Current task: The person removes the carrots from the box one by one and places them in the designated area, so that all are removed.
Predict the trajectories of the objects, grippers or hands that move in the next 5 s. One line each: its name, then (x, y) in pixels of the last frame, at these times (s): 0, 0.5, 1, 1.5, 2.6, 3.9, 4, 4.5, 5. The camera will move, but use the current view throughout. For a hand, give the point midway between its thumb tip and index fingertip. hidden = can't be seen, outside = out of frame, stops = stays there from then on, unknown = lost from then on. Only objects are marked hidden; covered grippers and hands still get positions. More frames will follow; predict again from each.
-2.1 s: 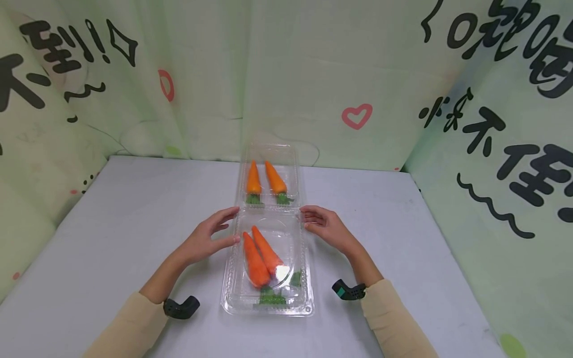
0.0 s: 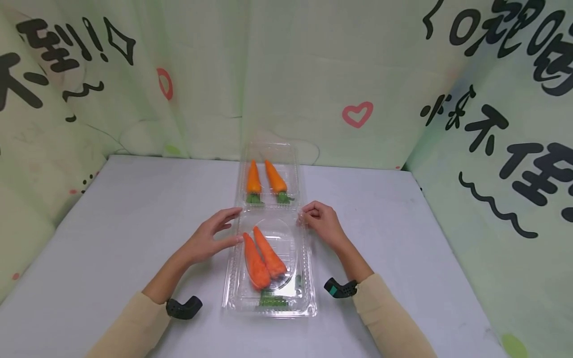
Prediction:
clear plastic clamshell box lid: (270, 262) (270, 260) (271, 259) (271, 259) (272, 254) (260, 245) (257, 244) (243, 241) (228, 238)

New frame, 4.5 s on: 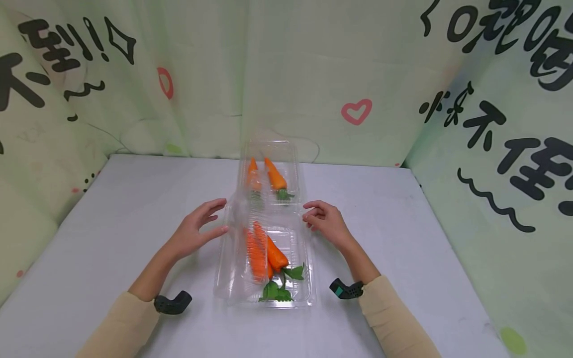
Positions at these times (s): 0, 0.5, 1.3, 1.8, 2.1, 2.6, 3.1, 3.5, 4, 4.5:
clear plastic clamshell box lid: (244, 238) (229, 235) (205, 236) (197, 239) (192, 239) (189, 241) (185, 242) (183, 244) stops
left hand: (236, 214) (232, 211) (220, 211) (214, 209) (211, 209) (206, 208) (199, 206) (192, 203) (183, 200) (176, 196)

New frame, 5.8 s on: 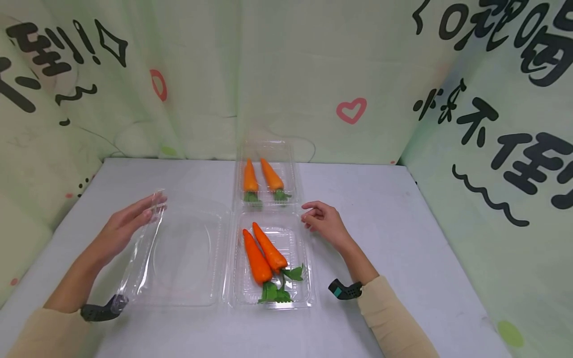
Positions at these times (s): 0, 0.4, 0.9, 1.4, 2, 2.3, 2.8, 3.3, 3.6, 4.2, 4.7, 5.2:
clear plastic clamshell box lid: (177, 255) (177, 256) (178, 257) (179, 259) (180, 260) (181, 260) (184, 262) stops
left hand: (167, 205) (166, 208) (167, 210) (168, 216) (168, 217) (168, 217) (169, 221) (172, 224) (173, 225) (171, 227) (172, 227) (179, 223)
right hand: (310, 211) (310, 210) (312, 204) (304, 206) (295, 210) (294, 210) (289, 212) (284, 216) (282, 218) (281, 220) (278, 221) (277, 223)

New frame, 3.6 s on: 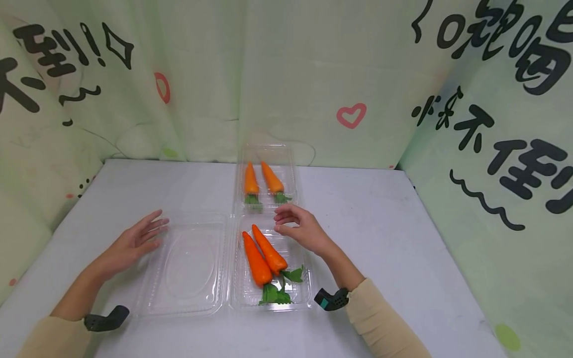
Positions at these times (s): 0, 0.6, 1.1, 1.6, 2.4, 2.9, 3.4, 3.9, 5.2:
left hand: (174, 225) (172, 227) (173, 228) (181, 224) (193, 220) (201, 217) (208, 216) (218, 215) (235, 216)
right hand: (283, 219) (282, 222) (279, 223) (278, 225) (276, 228) (275, 230) (274, 232) (272, 235) (269, 240)

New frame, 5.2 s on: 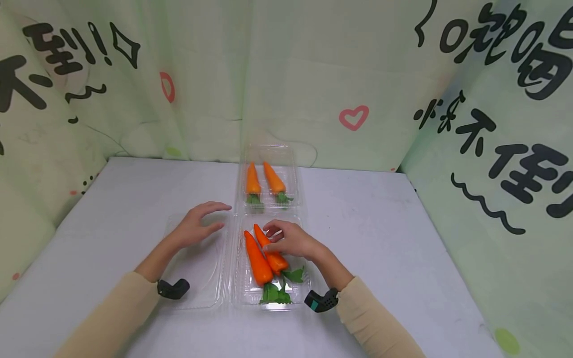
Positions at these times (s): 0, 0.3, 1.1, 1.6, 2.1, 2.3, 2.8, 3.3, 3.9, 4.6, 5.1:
orange carrot with green leaves: (271, 251) (271, 251) (271, 250) (272, 246) (273, 244) (273, 242) (274, 239) (278, 235) (281, 232) (287, 230) (291, 228)
right hand: (271, 239) (270, 241) (270, 242) (272, 238) (274, 235) (275, 234) (277, 229) (280, 227) (284, 224) (289, 222) (294, 220)

